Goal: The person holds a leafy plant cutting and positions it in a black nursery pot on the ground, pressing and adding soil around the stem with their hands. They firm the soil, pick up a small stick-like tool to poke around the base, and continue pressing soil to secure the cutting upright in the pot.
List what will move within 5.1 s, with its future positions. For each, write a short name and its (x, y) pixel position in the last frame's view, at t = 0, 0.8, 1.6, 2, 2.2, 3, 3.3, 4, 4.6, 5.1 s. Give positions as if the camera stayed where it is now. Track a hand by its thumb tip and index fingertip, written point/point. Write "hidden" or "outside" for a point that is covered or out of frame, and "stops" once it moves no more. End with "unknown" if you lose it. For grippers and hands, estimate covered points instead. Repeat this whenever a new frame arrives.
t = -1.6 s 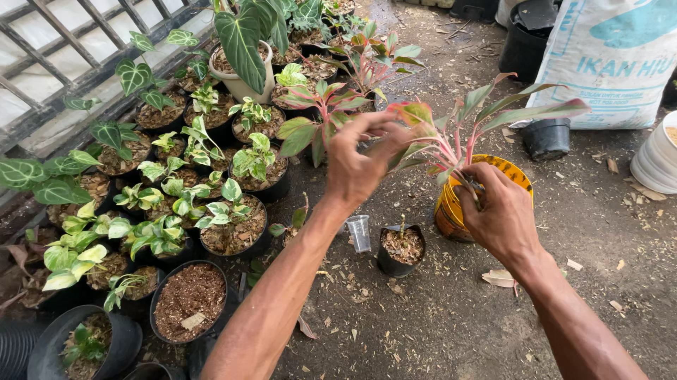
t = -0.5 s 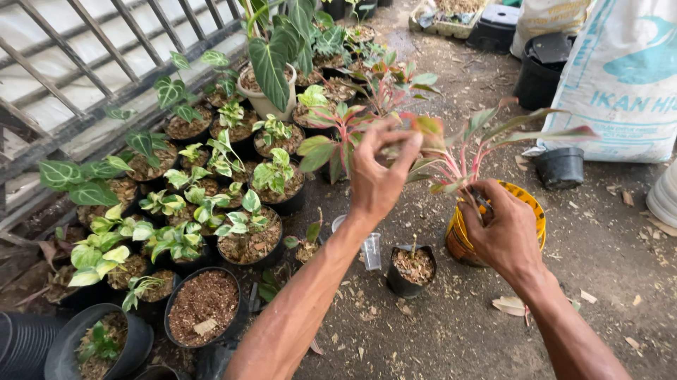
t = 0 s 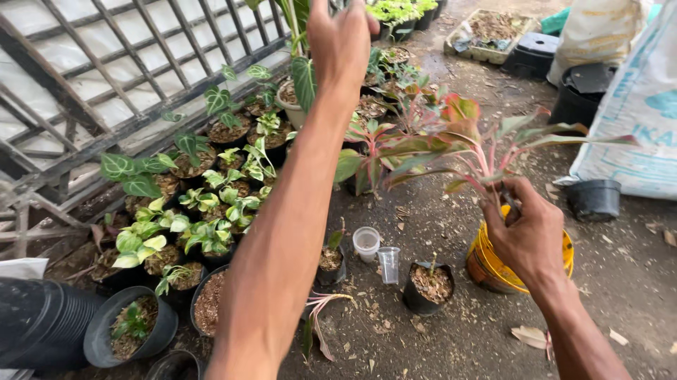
leafy cutting with pink stalks: (481, 158) (491, 152) (472, 169) (463, 182) (470, 183) (499, 174) (491, 175) (483, 178) (484, 177) (469, 183)
slim silver craft knife: (509, 201) (509, 197) hidden hidden hidden (522, 256) (520, 260) (516, 268) (520, 266) (508, 267)
left hand: (358, 1)/outside outside/(368, 18) (446, 162)/(434, 154) (423, 148)/(419, 152) (436, 162)/(426, 173) (401, 174)/(402, 177) (406, 172)/(391, 171) (409, 170)/(420, 172) (428, 182)/(419, 170) (427, 168)/(424, 169)
right hand: (482, 200)/(496, 187) (483, 198)/(496, 186) (468, 221)/(473, 204) (473, 228)/(477, 216) (473, 230)/(475, 219) (527, 204)/(510, 209) (524, 209)/(507, 212) (523, 210)/(504, 218) (519, 213)/(504, 218) (503, 219)/(490, 226)

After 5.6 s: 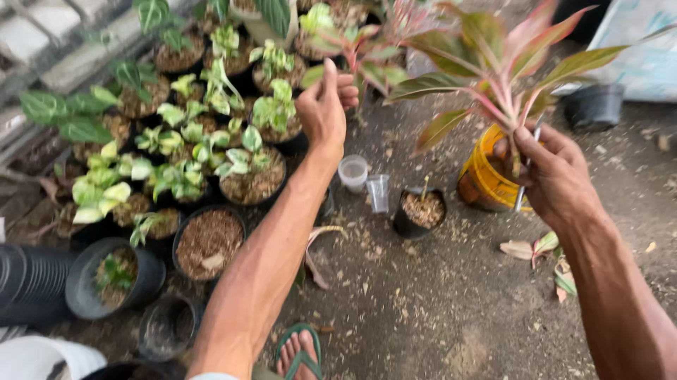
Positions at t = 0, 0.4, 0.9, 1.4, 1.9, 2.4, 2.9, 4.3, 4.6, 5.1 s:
leafy cutting with pink stalks: (497, 90) (334, 159) (299, 224) (309, 227) stops
small black polybag with cut stump: (420, 212) (420, 212) (420, 212) (420, 212) (422, 221) (410, 149) (332, 139) stops
potted aglaonema with red-edged leaves: (355, 61) (355, 61) (355, 61) (355, 61) (355, 61) (355, 61) (355, 61) (369, 61) (407, 46) (498, 123)
slim silver craft knife: (525, 179) hidden hidden hidden (460, 225) (453, 182) (371, 149) hidden hidden hidden
clump of small green weeds: hidden hidden hidden hidden hidden hidden hidden (345, 93) (388, 96) (445, 185)
left hand: (332, 69)/(353, 85) (414, 236)/(399, 227) (390, 257)/(372, 259) (395, 224)/(388, 230) (396, 210)/(381, 209) (384, 166)/(374, 163) (327, 142)/(326, 143) (348, 139)/(350, 142) (363, 141)/(364, 142) (448, 160)/(435, 139)
right hand: (519, 130)/(504, 126) (378, 194)/(373, 173) (336, 218)/(332, 207) (411, 185)/(419, 185) (444, 224)/(447, 237) (439, 160)/(440, 170) (356, 145)/(357, 154) (370, 113)/(372, 103) (424, 113)/(427, 104) (469, 189)/(468, 187)

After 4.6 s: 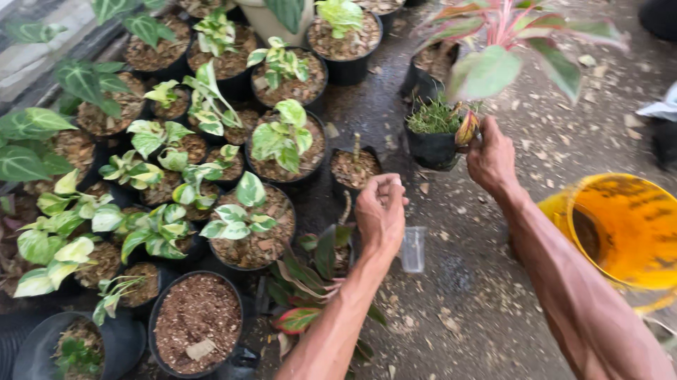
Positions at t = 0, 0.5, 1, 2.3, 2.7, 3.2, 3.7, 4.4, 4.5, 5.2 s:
potted aglaonema with red-edged leaves: (481, 69) (617, 208) (556, 270) (561, 267) (583, 279) (588, 296) stops
round black plastic pot: outside outside outside outside outside outside outside outside outside (513, 357)
clump of small green weeds: (432, 118) (520, 261) (503, 330) stops
left hand: (398, 180)/(398, 179) (524, 233)/(506, 200) (511, 265)/(502, 249) (508, 268)/(509, 247) (509, 281)/(506, 249) (535, 376)/(534, 324) outside/(509, 311) outside/(513, 319) outside/(519, 311) (485, 364)/(480, 355)
right hand: (473, 137)/(477, 126) (531, 249)/(528, 244) (517, 294)/(531, 266) (501, 278)/(501, 263) (560, 282)/(539, 261) (646, 302)/(655, 300) (653, 159)/outside outside (673, 316)/outside outside

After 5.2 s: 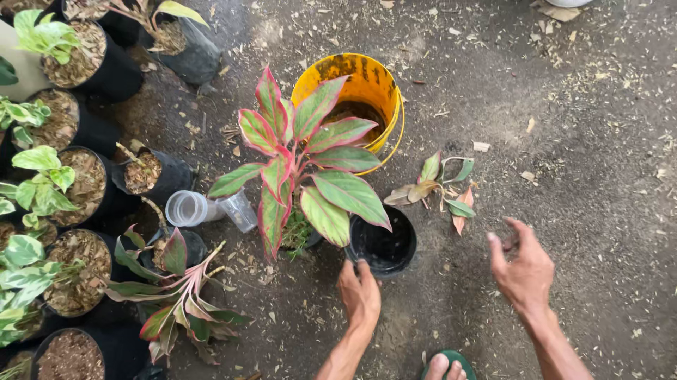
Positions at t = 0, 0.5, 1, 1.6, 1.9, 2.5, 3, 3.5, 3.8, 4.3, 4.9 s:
potted aglaonema with red-edged leaves: (294, 179) (294, 179) (294, 179) (294, 179) (294, 179) (294, 179) (294, 179) (276, 173) (275, 169) (273, 172) (279, 175)
round black plastic pot: (382, 241) (381, 235) (415, 193) (427, 175) stops
slim silver craft knife: (510, 245) (541, 247) stops
bunch of wilted loose leaves: (439, 190) (423, 181) (495, 149) (418, 174) (413, 178) (421, 182) stops
left hand: (362, 259)/(363, 254) (362, 254)/(363, 251) (396, 212)/(378, 204) (413, 195)/(403, 186) (414, 204)/(396, 171) (469, 229)/(454, 189) (320, 239)/(307, 231) (319, 189)/(315, 178) (316, 182)/(310, 164) (317, 183)/(311, 166) (320, 190)/(316, 171)
right hand: (488, 238)/(510, 219) (404, 205)/(434, 164) (483, 163)/(485, 160) (437, 183)/(435, 166) (429, 180)/(432, 176) (461, 165)/(468, 159) (509, 230)/(531, 215) (335, 201)/(340, 184) (337, 196)/(340, 189) (333, 199)/(334, 189) (323, 187)/(326, 168)

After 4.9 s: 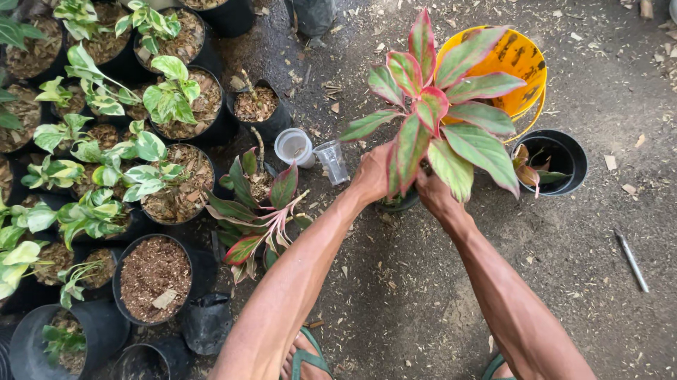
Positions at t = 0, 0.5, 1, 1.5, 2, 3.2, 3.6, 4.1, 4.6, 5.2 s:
potted aglaonema with red-edged leaves: (425, 127) (427, 122) (423, 123) (454, 123) (443, 121) (450, 122) (448, 120) (459, 127) (461, 124) (455, 125)
clump of small green weeds: (411, 192) (411, 192) (411, 192) (411, 192) (411, 192) (411, 192) (391, 175) (396, 181) (413, 179) (416, 176)
left hand: (413, 163)/(409, 145) (411, 157)/(407, 146) (413, 157)/(407, 144) (409, 189)/(404, 170) (403, 190)/(397, 179) (366, 167)/(370, 185) (373, 172)/(379, 185) (387, 196)/(381, 195) (394, 196)/(372, 157) (386, 196)/(394, 167)
right hand: (413, 162)/(421, 144) (411, 188)/(414, 168) (420, 171)/(428, 156) (422, 178)/(431, 164) (426, 176)/(432, 160) (384, 202)/(402, 167) (396, 187)/(398, 177) (402, 188)/(407, 180) (409, 179)/(419, 175) (415, 173)/(430, 158)

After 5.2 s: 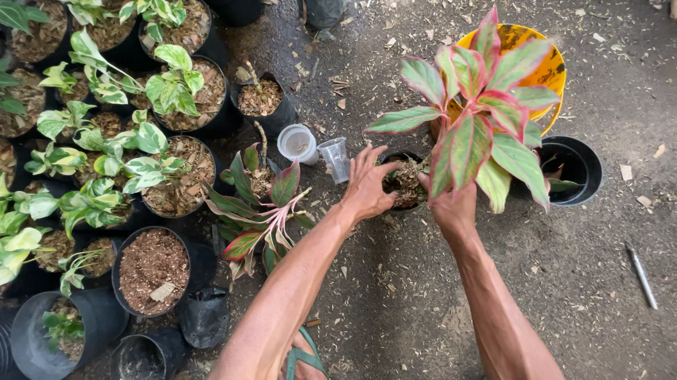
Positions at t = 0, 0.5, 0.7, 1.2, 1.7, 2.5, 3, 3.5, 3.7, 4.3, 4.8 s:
potted aglaonema with red-edged leaves: (465, 127) (461, 126) (454, 125) (453, 127) (464, 126) (486, 143) (481, 142) (484, 142) (487, 132) (479, 153) (464, 156)
clump of small green weeds: (421, 179) (450, 198) (503, 205) (557, 169) stops
left hand: (390, 197)/(400, 168) (390, 185)/(388, 135) (389, 185)/(371, 132) (372, 186)/(363, 149) (385, 191)/(363, 167) (390, 195)/(379, 186) (383, 192)/(381, 190) (381, 176)/(379, 167) (394, 182)/(383, 161) (394, 176)/(391, 158) (396, 172)/(395, 151)
right hand: (421, 175)/(437, 161) (454, 186)/(457, 177) (514, 183)/(517, 171) (569, 161)/(585, 156) (419, 191)/(431, 189) (429, 180)/(429, 177) (396, 198)/(402, 186) (421, 186)/(424, 180) (433, 176)/(435, 168) (426, 152)/(397, 163) (408, 178)/(399, 164)

